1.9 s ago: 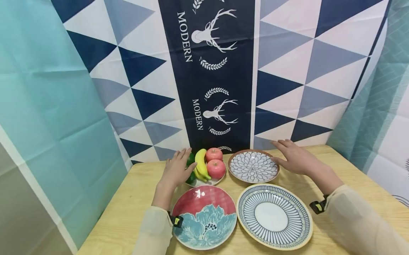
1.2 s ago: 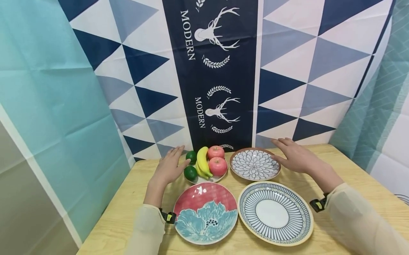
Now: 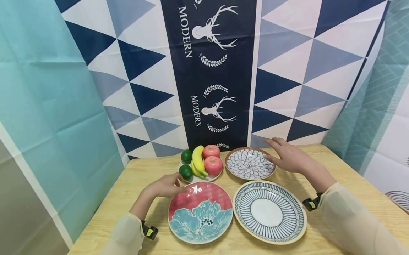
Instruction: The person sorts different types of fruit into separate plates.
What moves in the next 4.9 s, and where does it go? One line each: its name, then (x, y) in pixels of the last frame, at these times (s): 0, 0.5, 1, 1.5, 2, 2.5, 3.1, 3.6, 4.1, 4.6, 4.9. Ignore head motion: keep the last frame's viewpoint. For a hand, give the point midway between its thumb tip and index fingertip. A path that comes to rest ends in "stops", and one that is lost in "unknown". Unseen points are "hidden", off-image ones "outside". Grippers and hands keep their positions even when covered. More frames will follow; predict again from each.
left hand: (193, 187) (193, 196) stops
right hand: (272, 148) (272, 148) (270, 149) (264, 150) (246, 147) (225, 148) (214, 159) (214, 165) stops

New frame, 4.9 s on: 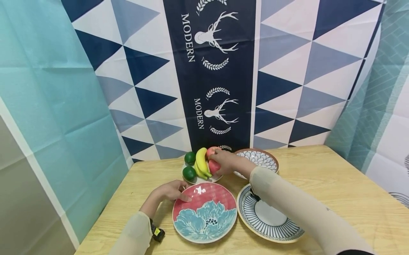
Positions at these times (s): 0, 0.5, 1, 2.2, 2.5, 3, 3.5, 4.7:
red apple: (215, 166) (215, 165) (210, 170) (196, 199) (196, 206) (192, 216) stops
right hand: (217, 167) (219, 165) (213, 172) (201, 199) (197, 206) (194, 216) (192, 218) (192, 210)

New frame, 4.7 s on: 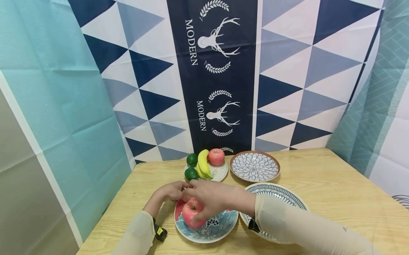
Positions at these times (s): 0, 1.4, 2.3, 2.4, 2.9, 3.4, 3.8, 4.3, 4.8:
right hand: (194, 209) (206, 177) (216, 161) (216, 161) (216, 159) stops

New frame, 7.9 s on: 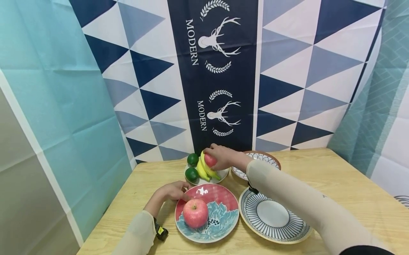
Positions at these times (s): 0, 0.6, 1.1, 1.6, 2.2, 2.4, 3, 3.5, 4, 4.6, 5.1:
red apple: (210, 159) (209, 170) (211, 184) (213, 193) (216, 206) (217, 207) (218, 209) (218, 208) stops
right hand: (214, 161) (211, 172) (213, 187) (216, 198) (218, 210) (218, 212) (218, 214) (216, 208) (232, 184) (260, 173) (272, 176)

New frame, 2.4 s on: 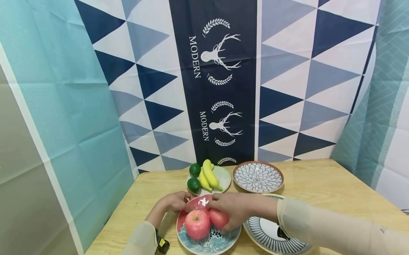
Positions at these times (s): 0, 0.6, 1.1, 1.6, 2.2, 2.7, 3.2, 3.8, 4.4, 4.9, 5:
right hand: (220, 221) (220, 224) (218, 218) (233, 193) (261, 182) (273, 185) (281, 189) (286, 200) stops

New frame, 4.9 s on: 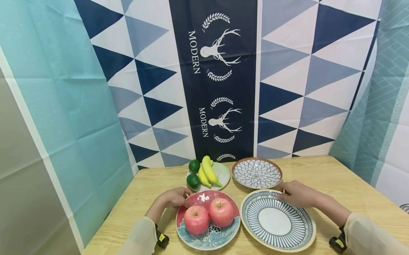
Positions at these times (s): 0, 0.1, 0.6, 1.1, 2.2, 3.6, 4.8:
left hand: (198, 205) (198, 205) (198, 205) (199, 204) (201, 173) (212, 159) (220, 168)

